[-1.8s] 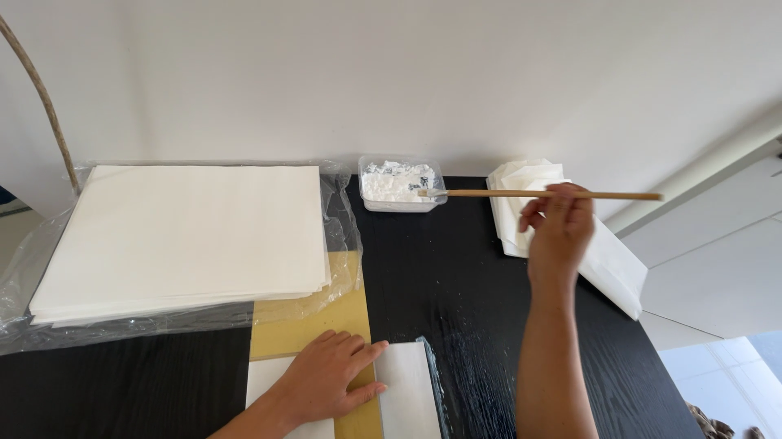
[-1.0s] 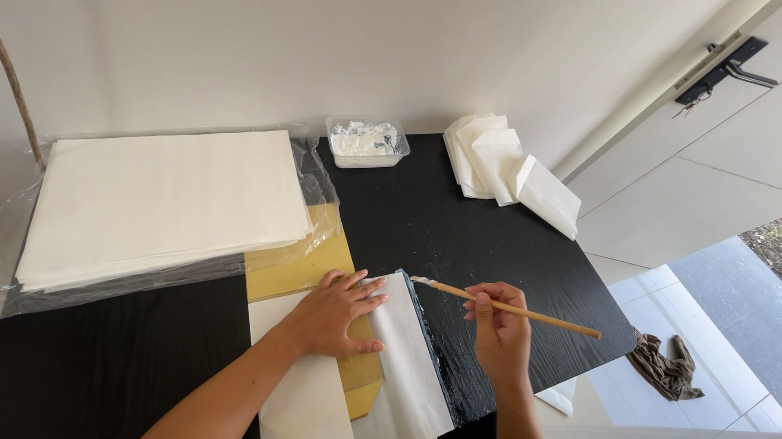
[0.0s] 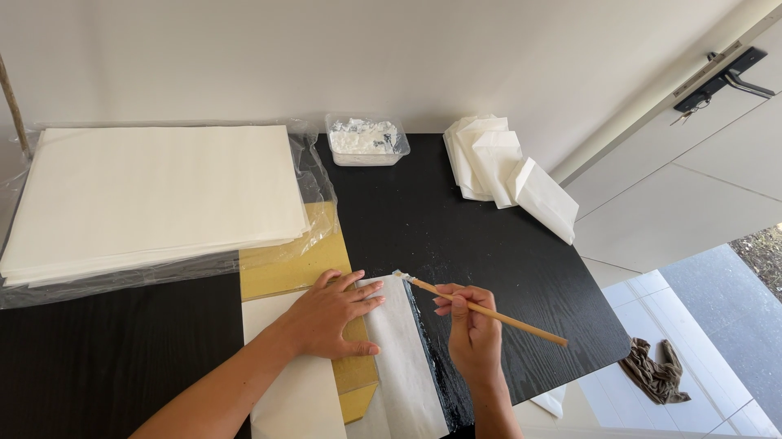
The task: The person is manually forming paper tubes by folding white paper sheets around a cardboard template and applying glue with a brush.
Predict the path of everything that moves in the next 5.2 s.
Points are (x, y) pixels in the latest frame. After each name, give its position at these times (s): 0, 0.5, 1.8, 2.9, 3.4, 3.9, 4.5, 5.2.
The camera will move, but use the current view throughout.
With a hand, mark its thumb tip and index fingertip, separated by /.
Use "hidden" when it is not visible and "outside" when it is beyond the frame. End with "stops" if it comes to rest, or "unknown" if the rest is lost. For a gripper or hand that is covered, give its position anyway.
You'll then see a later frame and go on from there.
long wooden glue brush: (480, 309) (489, 309) (500, 312) (489, 308) (492, 313) (515, 324) (505, 310) (507, 308)
right hand: (457, 299)/(452, 298) (464, 299)/(459, 299) (474, 304)/(468, 303) (464, 303)/(458, 303) (468, 306)/(460, 306) (488, 316)/(478, 318) (473, 309)/(470, 306) (472, 307)/(468, 305)

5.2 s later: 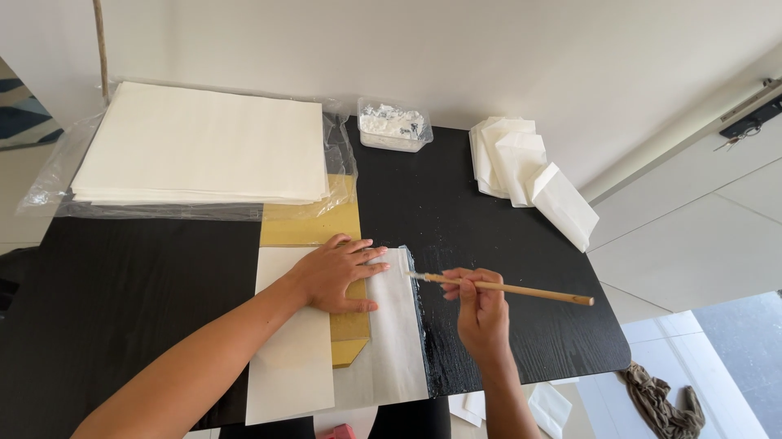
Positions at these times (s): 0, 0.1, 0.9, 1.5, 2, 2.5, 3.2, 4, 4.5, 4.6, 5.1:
long wooden glue brush: (499, 287) (486, 280) (496, 281) (530, 322) (525, 324) (524, 323) (532, 323) (472, 107) (458, 106) (456, 110) (485, 127)
left hand: (377, 307)/(387, 266) (378, 309)/(385, 270) (378, 307)/(385, 267) (378, 305)/(381, 244) (378, 299)/(377, 237) (376, 290)/(371, 236) (378, 288)/(372, 237) (376, 278)/(371, 240) stops
right hand: (466, 281)/(463, 280) (455, 272)/(454, 274) (470, 284)/(467, 286) (527, 314)/(517, 311) (530, 318)/(521, 317) (531, 318)/(520, 316) (529, 315)/(520, 314) (448, 111)/(448, 113) (436, 114)/(437, 115) (434, 118)/(435, 119) (468, 122)/(469, 121)

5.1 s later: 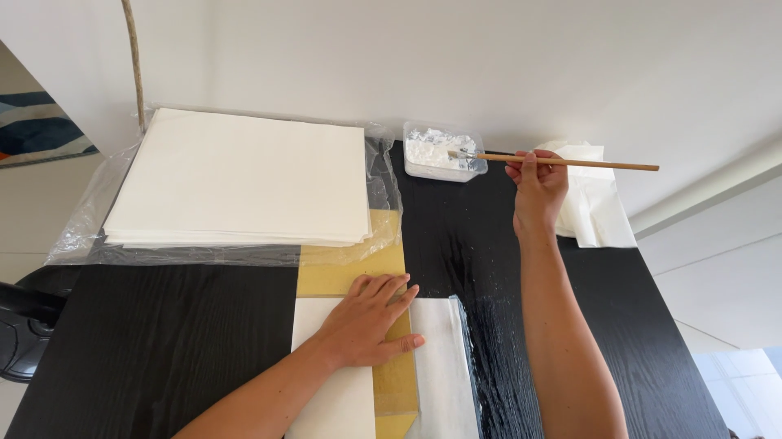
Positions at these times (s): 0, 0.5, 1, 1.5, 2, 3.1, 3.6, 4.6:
long wooden glue brush: (553, 161) (519, 152) (514, 141) (595, 207) outside (579, 422) outside outside
left hand: (423, 338)/(417, 290) (423, 340)/(416, 292) (422, 334)/(415, 292) (422, 338)/(421, 315) (417, 338)/(420, 306) (423, 338)/(418, 310) (418, 335)/(422, 304) (422, 333)/(421, 277)
right hand: (532, 154)/(533, 153) (491, 151)/(491, 149) (487, 148)/(487, 146) (570, 200)/(573, 201) outside/(556, 438) (530, 403)/(529, 401) outside outside

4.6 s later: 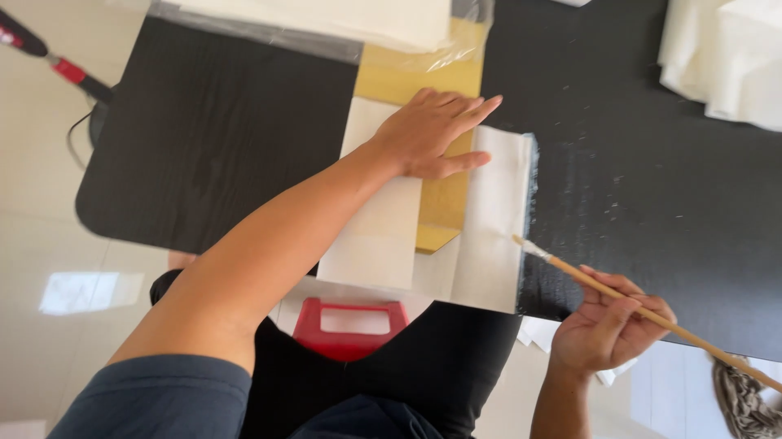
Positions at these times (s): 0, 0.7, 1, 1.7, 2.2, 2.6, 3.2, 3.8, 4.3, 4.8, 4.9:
left hand: (486, 157)/(499, 99) (487, 162)/(495, 94) (487, 164)/(494, 93) (484, 148)/(486, 88) (481, 144)/(480, 72) (479, 147)/(477, 72) (477, 151)/(474, 70) stops
right hand: (635, 297)/(638, 299) (648, 303)/(647, 301) stops

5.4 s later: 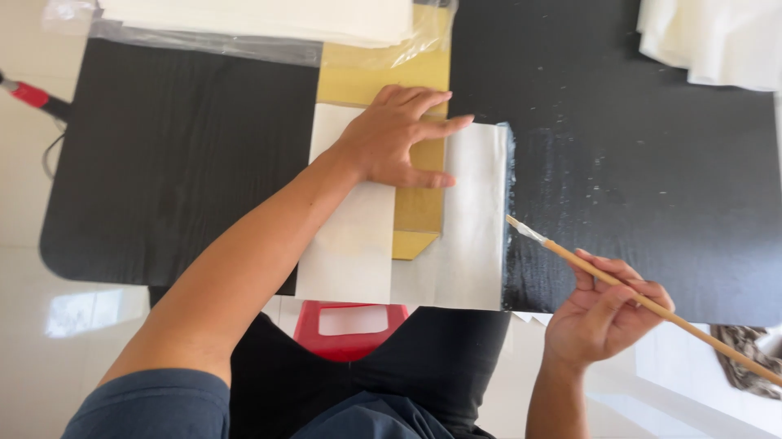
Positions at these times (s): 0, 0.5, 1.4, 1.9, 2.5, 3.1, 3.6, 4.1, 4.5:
long wooden glue brush: (648, 302) (647, 328) (665, 343) (737, 384) outside outside (703, 273) (653, 359) (661, 388)
left hand: (452, 182)/(469, 123) (454, 190)/(454, 153) (452, 182)/(459, 152) (453, 182)/(461, 156) (463, 182)/(468, 156) (461, 185)/(469, 152) (459, 180)/(466, 159) stops
right hand: (629, 286)/(634, 283) (575, 290)/(579, 286) (578, 296)/(596, 304) (620, 337)/(639, 339) outside outside (624, 250)/(634, 250) (578, 323)/(592, 330) (576, 350)/(590, 359)

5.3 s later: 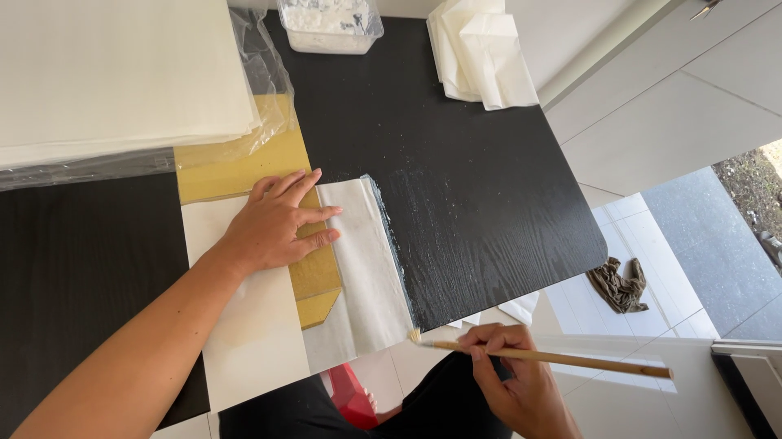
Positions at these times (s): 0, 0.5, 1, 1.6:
long wooden glue brush: (541, 356) (521, 326) (558, 322) (471, 211)
right hand: (477, 352)/(491, 353) (460, 315)/(473, 316) (493, 330)/(510, 329) (433, 239)/(439, 229)

